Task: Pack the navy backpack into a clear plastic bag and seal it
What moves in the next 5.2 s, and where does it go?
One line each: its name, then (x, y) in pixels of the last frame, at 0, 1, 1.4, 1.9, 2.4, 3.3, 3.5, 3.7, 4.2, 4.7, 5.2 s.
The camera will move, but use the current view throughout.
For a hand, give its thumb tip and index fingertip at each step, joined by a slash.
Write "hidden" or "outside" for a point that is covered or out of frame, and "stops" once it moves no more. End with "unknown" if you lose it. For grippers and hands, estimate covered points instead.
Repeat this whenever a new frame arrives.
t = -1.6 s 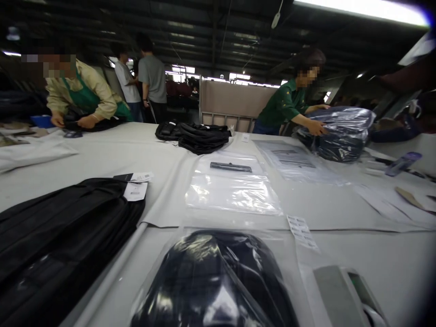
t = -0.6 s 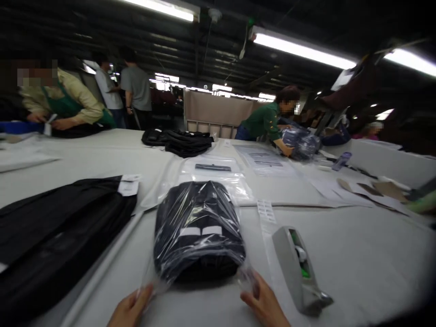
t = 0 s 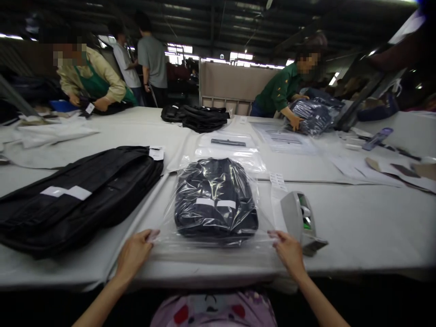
navy backpack in clear plastic bag: (215, 201) (216, 208) (213, 219) (215, 205) (215, 205) (212, 200) stops
left hand: (156, 235)/(157, 236) (137, 295)/(143, 276) (186, 249)/(196, 234) (206, 245)/(217, 241) (204, 249)/(216, 244) (201, 253)/(212, 249) (201, 252)/(214, 246) (201, 251)/(214, 245) (200, 251)/(213, 247) (204, 252)/(219, 247) (207, 247)/(218, 248)
right hand: (273, 238)/(270, 236) (291, 283)/(288, 266) (251, 253)/(246, 242) (234, 243)/(232, 246) (233, 252)/(231, 252) (224, 246)/(221, 227) (270, 221)/(272, 208) (267, 218)/(267, 218) (226, 247)/(225, 247) (230, 242)/(227, 245) (236, 289)/(229, 263)

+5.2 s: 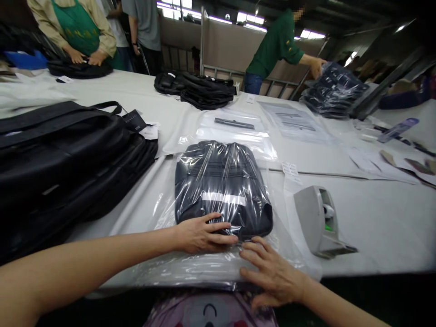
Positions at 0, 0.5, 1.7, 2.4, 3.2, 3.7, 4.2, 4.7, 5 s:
navy backpack in clear plastic bag: (222, 192) (224, 193) (225, 194) (228, 191) (225, 188) (224, 187) (225, 189) (230, 186) (229, 185)
left hand: (214, 249)/(227, 251) (212, 249)/(227, 255) (198, 245)/(204, 247) (202, 214)/(202, 223) (206, 215)/(230, 208) (205, 212)/(231, 207) (207, 213)/(227, 207) (204, 213)/(214, 202) (203, 211)/(207, 187)
right hand: (251, 304)/(241, 271) (255, 264)/(243, 258) (254, 236)/(245, 232) (255, 219)/(250, 226) (244, 210)/(248, 221) (298, 252)/(290, 204) (298, 205)/(300, 206) (217, 210)/(217, 189) (213, 215)/(213, 221)

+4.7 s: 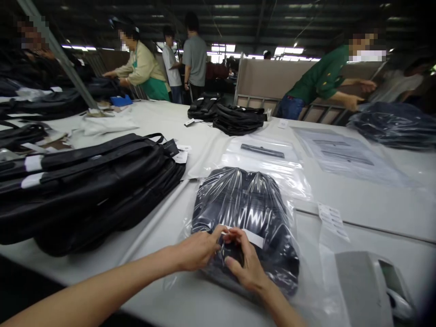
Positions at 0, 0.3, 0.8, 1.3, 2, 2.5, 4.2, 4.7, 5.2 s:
navy backpack in clear plastic bag: (245, 228) (244, 229) (239, 231) (242, 226) (239, 222) (238, 221) (235, 225) (236, 223) (237, 220)
piece of clear tape: hidden hidden hidden hidden hidden hidden outside (270, 260) (253, 250)
left hand: (213, 254)/(226, 242) (210, 257)/(218, 228) (178, 257)/(181, 261) (171, 231)/(169, 237) (248, 301)/(256, 278) (246, 283)/(260, 269) (249, 283)/(260, 272) stops
right hand: (227, 255)/(231, 229) (222, 260)/(222, 266) (223, 257)/(225, 264) (221, 244)/(224, 252) (264, 223)/(258, 219) (272, 216)/(267, 214) outside (276, 278)/(277, 285) (257, 258)/(258, 259)

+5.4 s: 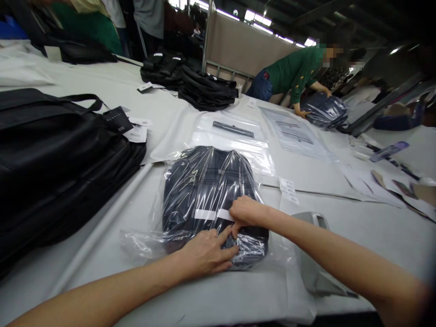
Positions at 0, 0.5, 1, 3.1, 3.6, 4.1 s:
navy backpack in clear plastic bag: (214, 205) (216, 209) (218, 210) hidden (217, 212) (216, 217)
piece of clear tape: hidden hidden hidden (368, 318) (308, 277) (232, 227)
left hand: (230, 263)/(238, 247) (230, 261)/(240, 250) (208, 198)/(213, 197) unknown
right hand: (234, 232)/(239, 220) (243, 212)/(240, 224) (194, 247)/(185, 244) (369, 310)/(358, 308) unknown

